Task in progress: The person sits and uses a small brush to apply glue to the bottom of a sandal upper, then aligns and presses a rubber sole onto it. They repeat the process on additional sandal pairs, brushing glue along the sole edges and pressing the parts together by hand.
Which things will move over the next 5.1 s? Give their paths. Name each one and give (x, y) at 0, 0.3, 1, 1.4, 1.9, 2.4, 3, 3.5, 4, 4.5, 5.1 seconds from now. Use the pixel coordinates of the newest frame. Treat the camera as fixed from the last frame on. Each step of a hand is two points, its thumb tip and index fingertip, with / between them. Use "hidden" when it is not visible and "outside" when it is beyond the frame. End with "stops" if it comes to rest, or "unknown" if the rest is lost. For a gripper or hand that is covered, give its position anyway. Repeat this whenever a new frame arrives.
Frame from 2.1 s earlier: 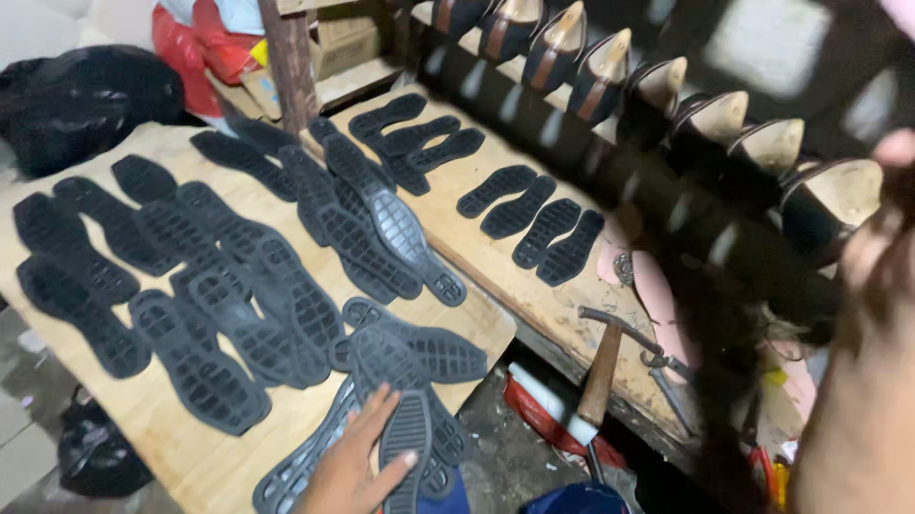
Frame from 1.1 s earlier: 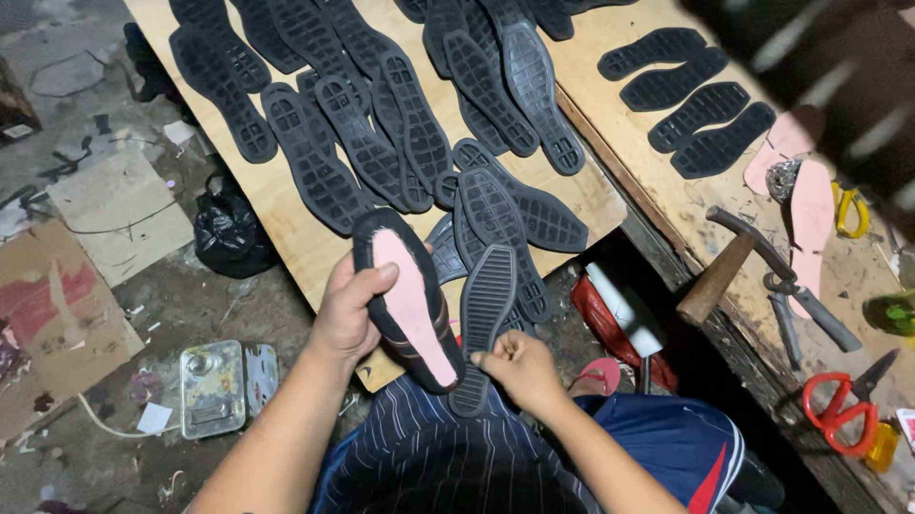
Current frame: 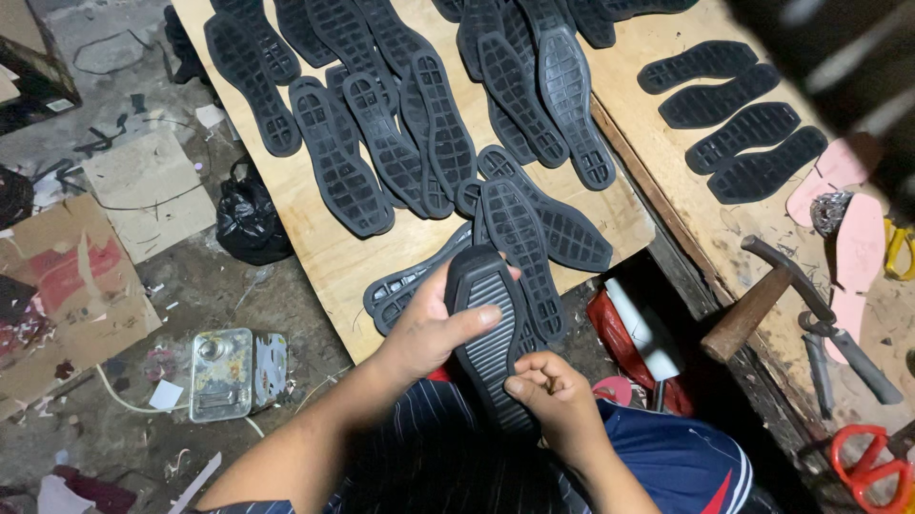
black shoe upper with pink underside and brown strap: (469, 321) (463, 308) (454, 326) (479, 315) (517, 291) (532, 274) (524, 281) (566, 299) (566, 302) (518, 283) (504, 283)
black ribbed rubber sole: (496, 343) (487, 325) (472, 300) (498, 282) (538, 258) (524, 261) (540, 273) (536, 293) (535, 295) (532, 268) (525, 256)
thin yellow brush stick: hidden hidden (532, 384) hidden hidden hidden hidden (598, 363) (581, 379) (637, 360) (624, 369)
left hand: (490, 307)/(501, 259) (488, 282)/(493, 254) (447, 227)/(452, 225) (448, 191)/(476, 199) (561, 285)/(525, 245) (541, 283)/(532, 237) (565, 337)/(538, 235) (568, 367)/(566, 278) (565, 373)/(563, 274) (552, 303)/(536, 240) (539, 278)/(526, 236)
right hand: (512, 384)/(514, 370) (512, 376)/(517, 355) (491, 389)/(515, 339) (506, 388)/(568, 314) (540, 387)/(604, 320) (529, 403)/(592, 340) (571, 406)/(594, 364) (622, 424)/(627, 398) (604, 430)/(605, 409) (629, 357)/(621, 351) (615, 363)/(612, 361)

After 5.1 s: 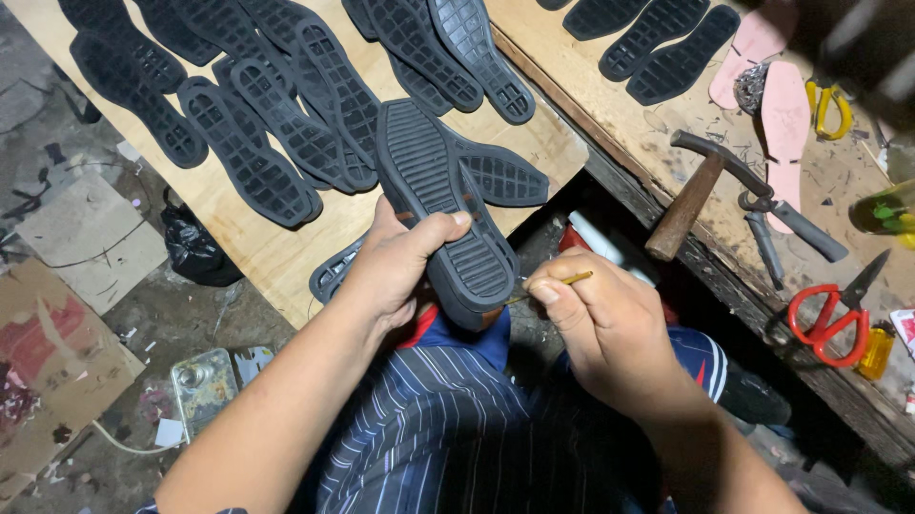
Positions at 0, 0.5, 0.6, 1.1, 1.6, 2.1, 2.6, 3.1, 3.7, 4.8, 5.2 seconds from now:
black shoe upper with pink underside and brown strap: (432, 236) (426, 224) (424, 226) (410, 211) (425, 225) (437, 237) (449, 243) (451, 251) (457, 247) (451, 290) (451, 290)
black ribbed rubber sole: (448, 204) (441, 198) (439, 197) (437, 188) (447, 198) (467, 208) (484, 227) (459, 241) (445, 249) (453, 315) (452, 314)
thin yellow brush stick: (552, 287) (539, 298) (537, 299) (505, 302) (497, 281) (503, 277) (497, 269) (529, 288) (486, 265) (505, 316) (502, 319)
left hand: (461, 221)/(445, 184) (459, 218)/(421, 176) (459, 216)/(419, 174) (467, 214)/(407, 165) (479, 230)/(426, 184) (498, 264)/(431, 193) (500, 281)/(443, 202) (478, 285)/(464, 211) (460, 298)/(460, 216) (471, 304)/(467, 256) (475, 302)/(465, 263)
right hand: (542, 284)/(541, 282) (528, 298)/(527, 293) (527, 300)/(524, 295) (493, 311)/(493, 297) (486, 287)/(484, 276) (499, 287)/(494, 271) (494, 282)/(492, 268) (525, 298)/(521, 284) (497, 317)/(497, 291) (468, 338)/(482, 276) (464, 340)/(479, 272)

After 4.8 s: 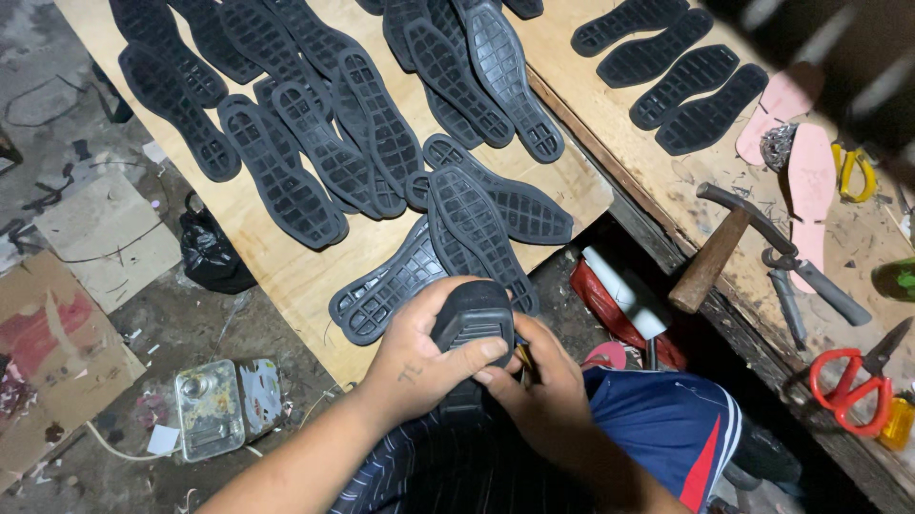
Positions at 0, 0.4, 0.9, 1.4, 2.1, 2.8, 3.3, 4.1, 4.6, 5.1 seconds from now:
black shoe upper with pink underside and brown strap: (473, 328) (473, 329) (494, 330) (500, 332) (486, 333) (469, 308) (469, 301) (494, 308) (538, 312) (539, 311)
black ribbed rubber sole: (473, 354) (473, 354) (500, 347) (502, 352) (489, 349) (451, 338) (434, 323) (495, 332) (541, 326) (542, 328)
thin yellow brush stick: (523, 357) (521, 361) (581, 348) (518, 344) (537, 337) (504, 350) (500, 354) (544, 355) (530, 352) (548, 334)
left hand: (496, 347)/(493, 297) (500, 345)/(491, 304) (523, 353)/(510, 312) (524, 361)/(516, 314) (514, 355)/(499, 310) (453, 305)/(444, 268) (396, 249)/(417, 243) (520, 318)/(507, 280) (566, 335)/(551, 299) (564, 333)/(551, 298)
right hand: (484, 377)/(503, 314) (481, 379)/(502, 311) (598, 392)/(588, 361) (554, 377)/(547, 363) (559, 376)/(558, 360) (509, 406)/(517, 387) (512, 426)/(513, 396) (569, 411)/(568, 389) (558, 385)/(558, 369) (568, 372)/(568, 353)

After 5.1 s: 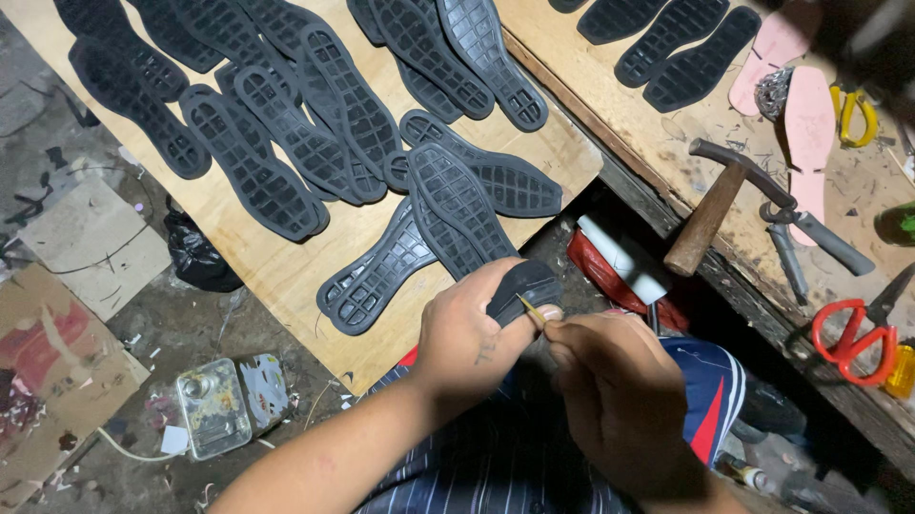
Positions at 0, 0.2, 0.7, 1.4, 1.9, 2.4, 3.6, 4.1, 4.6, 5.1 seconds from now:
black shoe upper with pink underside and brown strap: (525, 288) (524, 288) (554, 322) (565, 353) (566, 358) (572, 366) (580, 373) (576, 372) (580, 373) (590, 375)
black ribbed rubber sole: (529, 306) (528, 305) (557, 339) (574, 328) (575, 332) (579, 343) (584, 391) (581, 389) (583, 395) (590, 395)
thin yellow brush stick: (535, 311) (540, 307) (604, 333) (652, 349) (672, 356) (672, 365) hidden (615, 416) (629, 398) (664, 414)
left hand: (552, 309)/(537, 274) (547, 309)/(538, 274) (573, 365)/(549, 278) (519, 352)/(533, 308) (518, 356)/(535, 316) (521, 358)/(531, 326) (592, 410)/(579, 353) stops
right hand: (558, 349)/(557, 329) (565, 341)/(566, 325) (565, 356)/(579, 292) (655, 342)/(647, 368) (655, 349)/(646, 370) (655, 358)/(644, 374) (695, 423)/(687, 401) (619, 426)/(614, 409) (645, 427)/(640, 413) (680, 444)/(678, 432)

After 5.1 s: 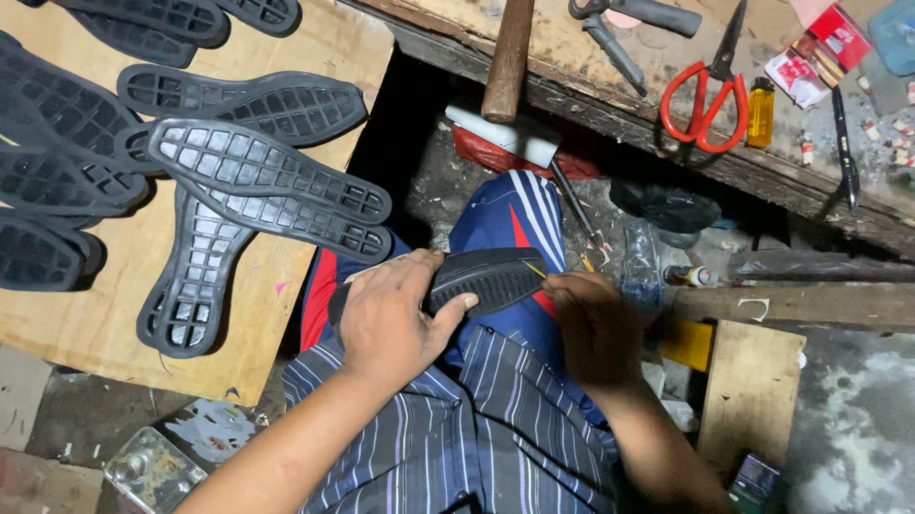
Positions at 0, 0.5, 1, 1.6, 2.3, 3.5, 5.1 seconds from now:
black shoe upper with pink underside and brown strap: (450, 270) (453, 269) (451, 269) (438, 232) (340, 116) (274, 36) hidden
black ribbed rubber sole: (457, 290) (459, 291) (459, 291) (532, 308) (448, 308) stops
thin yellow brush stick: (538, 271) (523, 270) hidden hidden (487, 265) (350, 300) hidden
left hand: (470, 301)/(436, 255) (473, 301)/(438, 254) (470, 308)/(437, 260) (444, 241)/(460, 189) (328, 138)/(356, 76) outside (369, 179)/(375, 167)
right hand: (561, 293)/(557, 282) (547, 288)/(539, 279) (562, 273)/(564, 253) (623, 291)/(615, 301) (550, 167)/(447, 149) (378, 146)/(319, 206) unknown

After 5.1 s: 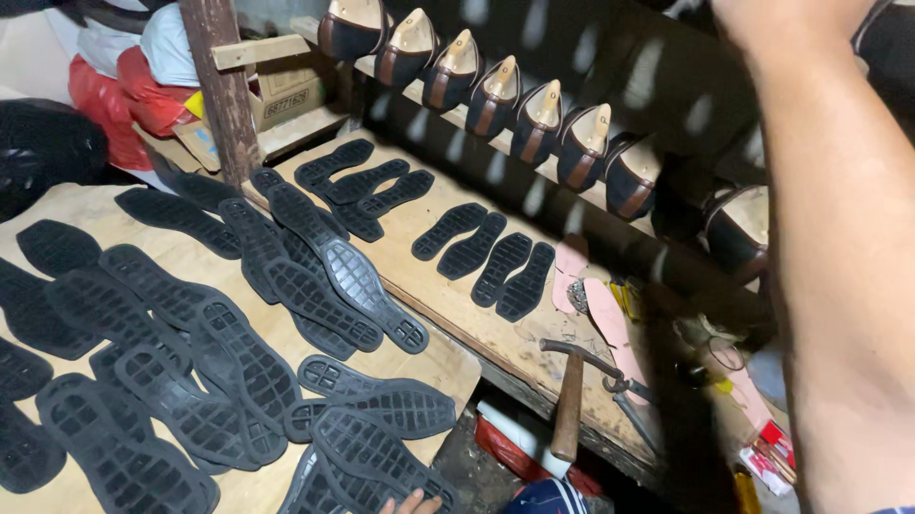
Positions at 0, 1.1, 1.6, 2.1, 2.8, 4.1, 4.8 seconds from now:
black ribbed rubber sole: outside outside outside outside outside (518, 462) (441, 443)
thin yellow brush stick: hidden hidden (573, 509) outside outside (565, 472) hidden
black shoe upper with pink underside and brown strap: hidden hidden (422, 476) outside outside outside outside
left hand: (468, 496)/(471, 485) (459, 502)/(466, 489) outside/(335, 469) outside outside outside outside

